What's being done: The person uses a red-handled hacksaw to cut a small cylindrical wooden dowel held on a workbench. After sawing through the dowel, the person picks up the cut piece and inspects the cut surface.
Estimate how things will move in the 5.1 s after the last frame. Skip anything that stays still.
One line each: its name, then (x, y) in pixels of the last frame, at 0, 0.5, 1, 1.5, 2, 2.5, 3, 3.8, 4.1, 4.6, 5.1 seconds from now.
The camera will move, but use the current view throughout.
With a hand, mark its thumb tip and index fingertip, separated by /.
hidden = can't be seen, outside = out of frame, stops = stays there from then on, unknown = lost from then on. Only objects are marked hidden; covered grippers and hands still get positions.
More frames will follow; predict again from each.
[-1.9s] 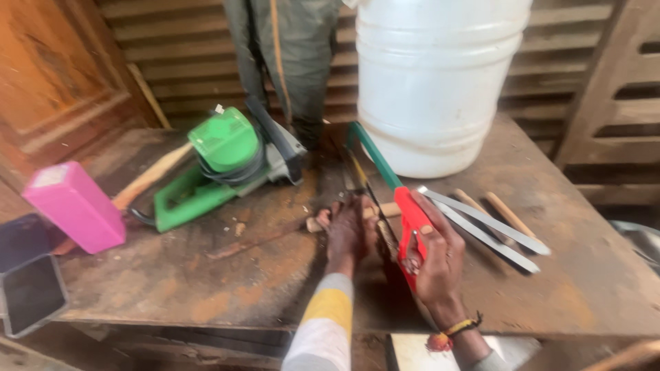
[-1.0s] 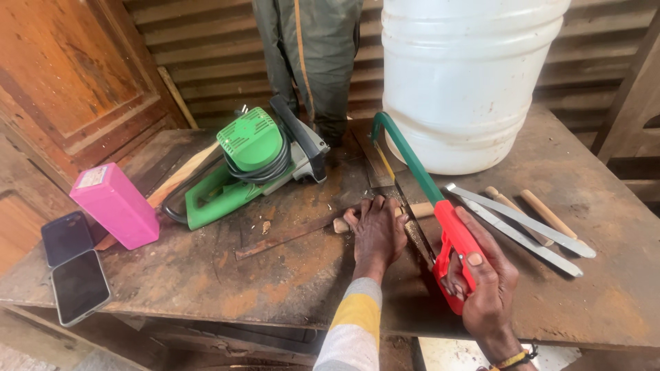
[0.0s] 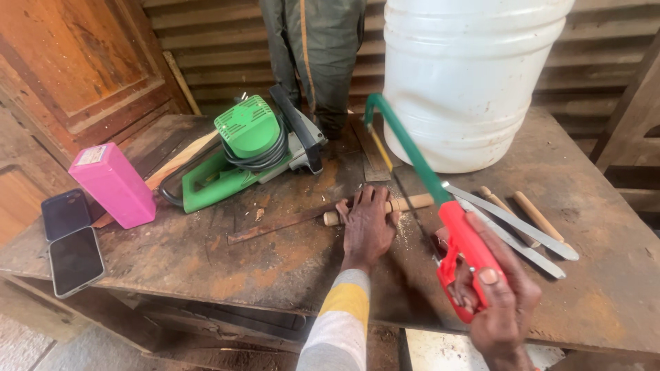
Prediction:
left hand: (396, 212)/(386, 199) (398, 223)/(387, 203) (398, 223)/(390, 206) (400, 211)/(396, 210) (398, 221)/(390, 213) (397, 224)/(393, 206) (395, 226)/(392, 205) (397, 223)/(390, 203) (395, 221)/(390, 202) stops
right hand: (488, 268)/(477, 221) (498, 261)/(483, 213) (490, 263)/(479, 218) (488, 263)/(478, 219) (489, 262)/(476, 217) (484, 263)/(474, 219) (480, 264)/(471, 219) (474, 265)/(466, 220) (472, 263)/(466, 219) (475, 263)/(465, 218) (476, 258)/(465, 216)

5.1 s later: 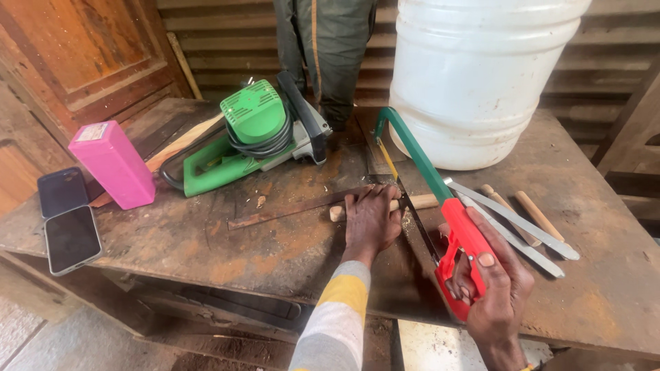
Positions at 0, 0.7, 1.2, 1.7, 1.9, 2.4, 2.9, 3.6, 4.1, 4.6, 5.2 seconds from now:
red-handled hacksaw with green frame: (443, 194) (439, 192) (433, 185) (430, 181) (424, 173) (424, 167) (431, 179) (427, 169) (437, 189) (441, 190) (445, 195)
right hand: (486, 255)/(476, 212) (481, 243)/(472, 210) (469, 231)/(460, 199) (459, 228)/(454, 196) (454, 215)/(449, 183) (448, 206)/(441, 175) (459, 227)/(453, 192) (452, 213)/(446, 180) (469, 241)/(463, 206) (478, 244)/(464, 205) (485, 251)/(474, 210)

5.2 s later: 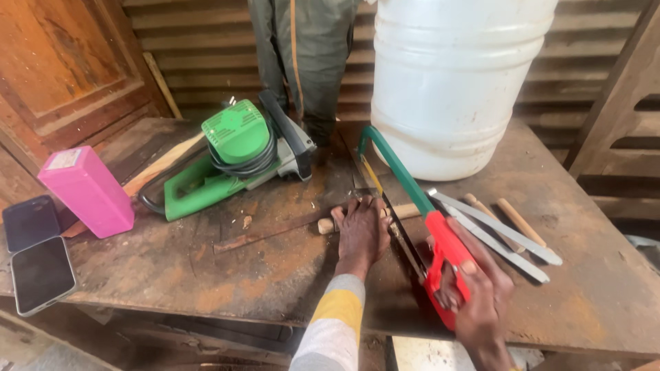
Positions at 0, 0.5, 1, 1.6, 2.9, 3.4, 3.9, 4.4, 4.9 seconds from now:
red-handled hacksaw with green frame: (426, 208) (416, 193) (424, 202) (427, 212) (415, 207) (415, 201) (427, 217) (401, 178) (395, 174)
right hand: (469, 262)/(455, 222) (448, 241)/(440, 207) (462, 256)/(447, 217) (468, 264)/(451, 226) (449, 260)/(440, 222) (454, 248)/(442, 211) (468, 272)/(456, 233) (428, 217)/(419, 188) (421, 212)/(414, 183)

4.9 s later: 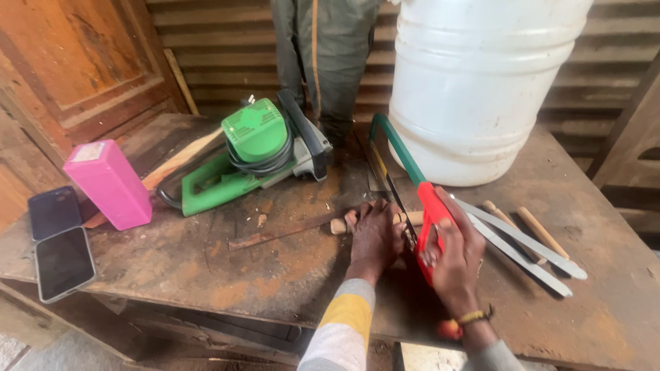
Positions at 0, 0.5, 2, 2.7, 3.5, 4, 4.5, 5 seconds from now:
red-handled hacksaw with green frame: (419, 179) (433, 204) (431, 251) (410, 226) (434, 240) (423, 241) (419, 241) (414, 241)
long wooden dowel: (378, 222) (383, 221) (363, 240) (361, 238) (369, 237) (365, 238) (373, 233) (373, 230)
rusty flat metal file: (287, 229) (287, 229) (287, 229) (287, 229) (290, 228) (246, 236) stops
left hand: (403, 227)/(395, 217) (402, 228)/(397, 219) (381, 245)/(376, 230) (379, 243)/(375, 233) (321, 226)/(312, 219) (386, 242)/(373, 236) (387, 240)/(378, 227) (386, 238)/(378, 225)
right hand: (444, 219)/(438, 189) (467, 259)/(458, 218) (482, 320)/(463, 270) (452, 279)/(437, 237) (481, 308)/(462, 258) (474, 302)/(453, 257) (463, 297)/(445, 254) (456, 295)/(442, 253)

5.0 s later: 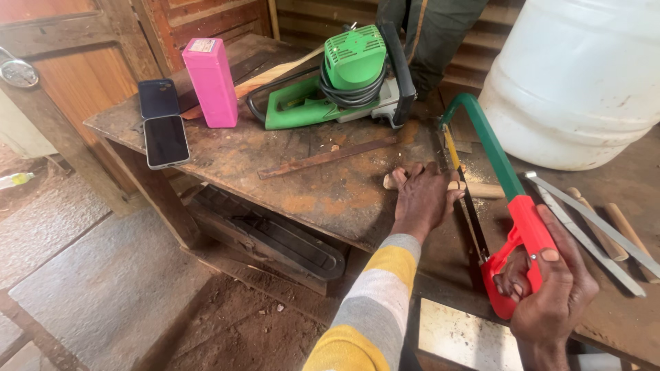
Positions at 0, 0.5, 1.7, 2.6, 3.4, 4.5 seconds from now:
red-handled hacksaw with green frame: (514, 192) (504, 164) (498, 150) (511, 178) (489, 169) (493, 181)
long wooden dowel: (445, 187) (442, 187) (438, 187) (442, 187) (428, 184) (425, 186)
left hand: (461, 195)/(455, 181) (462, 193)/(457, 178) (460, 192)/(457, 178) (458, 196)/(454, 185) (445, 192)/(444, 186) (448, 193)/(445, 184)
right hand: (550, 251)/(540, 212) (536, 210)/(525, 174) (524, 193)/(514, 159) (546, 235)/(533, 195) (519, 223)/(511, 187) (526, 240)/(516, 202)

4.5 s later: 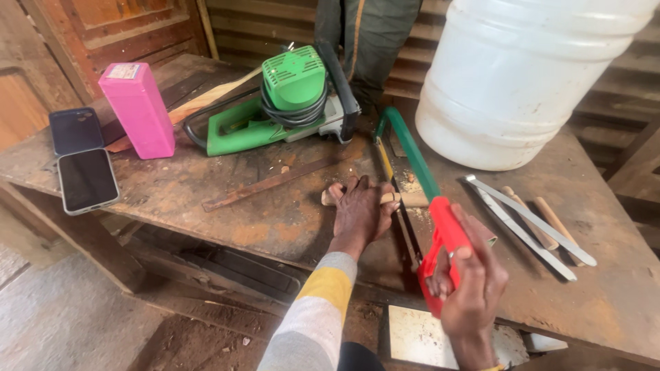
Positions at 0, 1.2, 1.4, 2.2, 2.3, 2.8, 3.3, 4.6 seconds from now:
red-handled hacksaw with green frame: (433, 194) (436, 197) (429, 174) (424, 158) (426, 171) (426, 165) (446, 201) (460, 210)
right hand: (467, 246)/(455, 211) (467, 254)/(457, 215) (455, 223)/(450, 190) (442, 202)/(436, 170) (446, 221)/(443, 187) (447, 208)/(443, 177) (470, 265)/(468, 225) (482, 280)/(481, 237)

